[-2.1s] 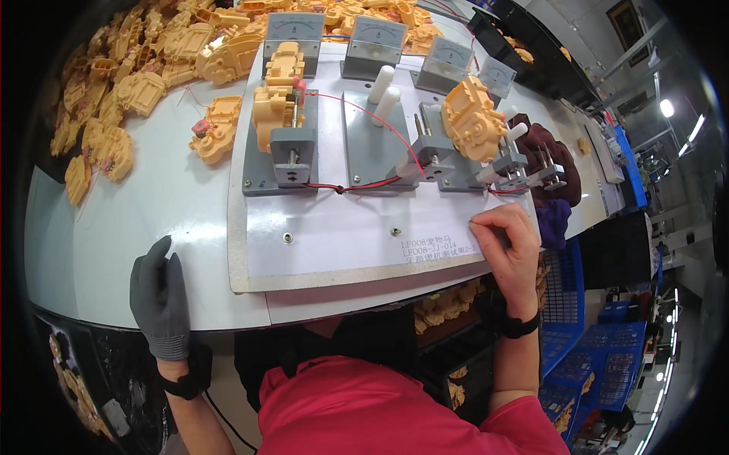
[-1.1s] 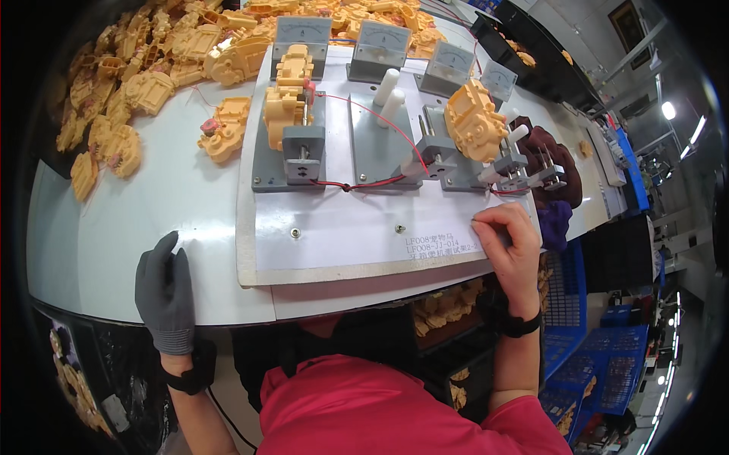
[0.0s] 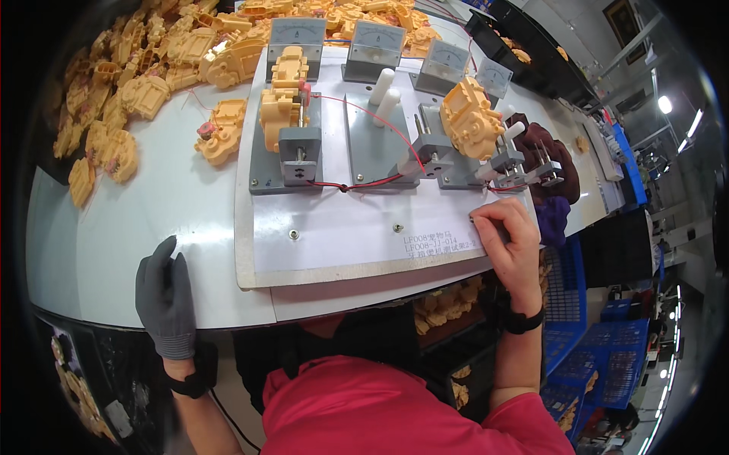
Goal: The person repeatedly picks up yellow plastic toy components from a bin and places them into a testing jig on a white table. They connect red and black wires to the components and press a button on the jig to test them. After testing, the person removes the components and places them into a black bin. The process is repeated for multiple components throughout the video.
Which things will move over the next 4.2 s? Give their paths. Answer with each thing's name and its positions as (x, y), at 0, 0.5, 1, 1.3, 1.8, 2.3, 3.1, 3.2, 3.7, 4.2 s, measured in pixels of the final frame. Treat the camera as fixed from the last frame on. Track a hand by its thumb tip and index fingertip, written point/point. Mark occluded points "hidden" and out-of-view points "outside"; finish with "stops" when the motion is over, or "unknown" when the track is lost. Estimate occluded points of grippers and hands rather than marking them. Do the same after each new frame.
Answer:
left hand: (172, 263)/(169, 239) (172, 264)/(169, 241) (168, 267)/(141, 238) (177, 265)/(104, 247) (208, 262)/(114, 234) (189, 262)/(114, 235) (177, 262)/(108, 239) stops
right hand: (479, 221)/(479, 214) (479, 220)/(479, 214) (479, 219)/(479, 214) (488, 218)/(488, 216) (500, 212)/(498, 210) (591, 280)/(545, 277) unknown

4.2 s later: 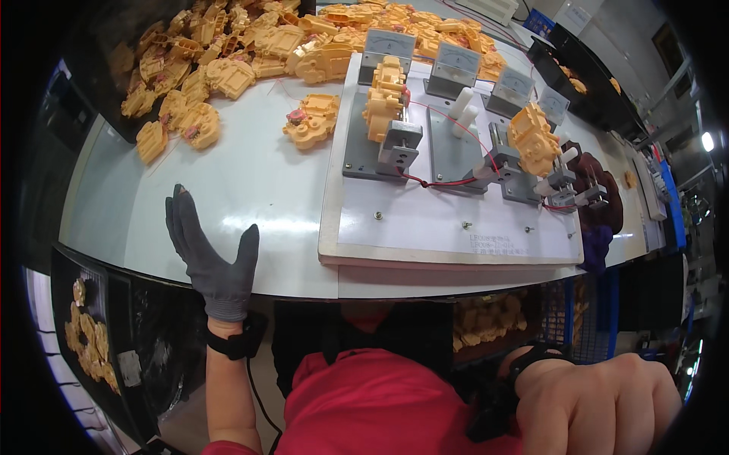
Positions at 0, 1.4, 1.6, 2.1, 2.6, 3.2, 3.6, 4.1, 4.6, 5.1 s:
left hand: (247, 228)/(183, 189) (247, 228)/(184, 189) (237, 227)/(183, 190) (236, 233)/(183, 192) (248, 247)/(192, 200) (245, 249)/(194, 202) (240, 245)/(191, 201) (225, 240)/(185, 197) (227, 236)/(190, 196) (228, 233)/(192, 196)

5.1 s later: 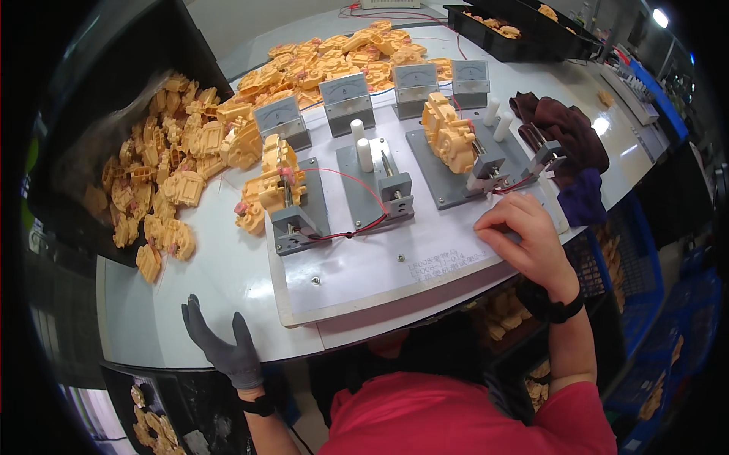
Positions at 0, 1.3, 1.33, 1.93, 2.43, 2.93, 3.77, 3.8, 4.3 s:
yellow plastic gearbox with red wire: (449, 133) (433, 144) (439, 140) (476, 348) (620, 246) hidden hidden hidden hidden
left hand: (231, 318)/(191, 301) (418, 142)/(440, 134) (417, 140)/(441, 132) (473, 380)/(515, 317) (291, 335)/(274, 298) (270, 303)/(260, 283) (260, 311)/(255, 293) (259, 309)/(255, 292) (257, 306)/(251, 287)
right hand: (486, 234)/(488, 227) (457, 208)/(464, 182) (455, 209)/(462, 184) (479, 360)/(481, 333) (616, 261)/(617, 258) (505, 303)/(498, 297) (320, 280)/(324, 275) stops

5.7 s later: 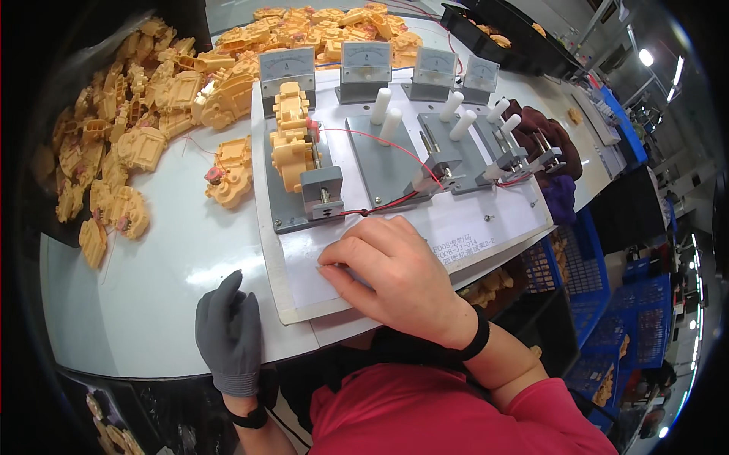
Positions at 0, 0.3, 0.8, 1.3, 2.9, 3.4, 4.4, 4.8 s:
yellow plastic gearbox with red wire: (93, 243) (93, 243) (93, 243) (93, 243) (93, 243) (98, 233) (197, 307) (187, 314)
left hand: (242, 304)/(233, 276) (246, 303)/(235, 277) (240, 298)/(228, 269) (330, 123)/(281, 88) (76, 346)/(65, 333) (117, 250)/(93, 225) (176, 341)/(202, 290) (150, 335)/(183, 289)
right hand: (331, 270)/(334, 261) (330, 265)/(335, 259) (333, 263)/(352, 205) (312, 251)/(315, 181) (363, 231)/(360, 176) (362, 243)/(364, 189) (342, 258)/(343, 197) (344, 256)/(344, 197)

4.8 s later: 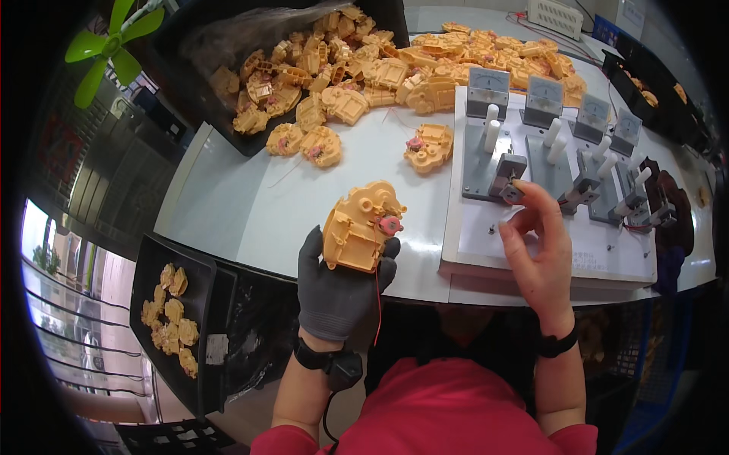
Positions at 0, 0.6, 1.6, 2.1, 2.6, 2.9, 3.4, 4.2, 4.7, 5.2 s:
yellow plastic gearbox with red wire: (361, 226) (344, 235) (328, 244) (333, 244) (341, 244) (336, 239) (344, 234) (355, 232) (399, 148) (490, 114)
left hand: (315, 229)/(364, 210) (303, 247)/(355, 212) (290, 235)/(346, 213) (309, 234)/(331, 209) (305, 221)/(323, 203) (308, 219)/(323, 204) (302, 216)/(326, 202) (342, 239)/(341, 199) (386, 167)/(381, 127) (469, 110)/(494, 106)

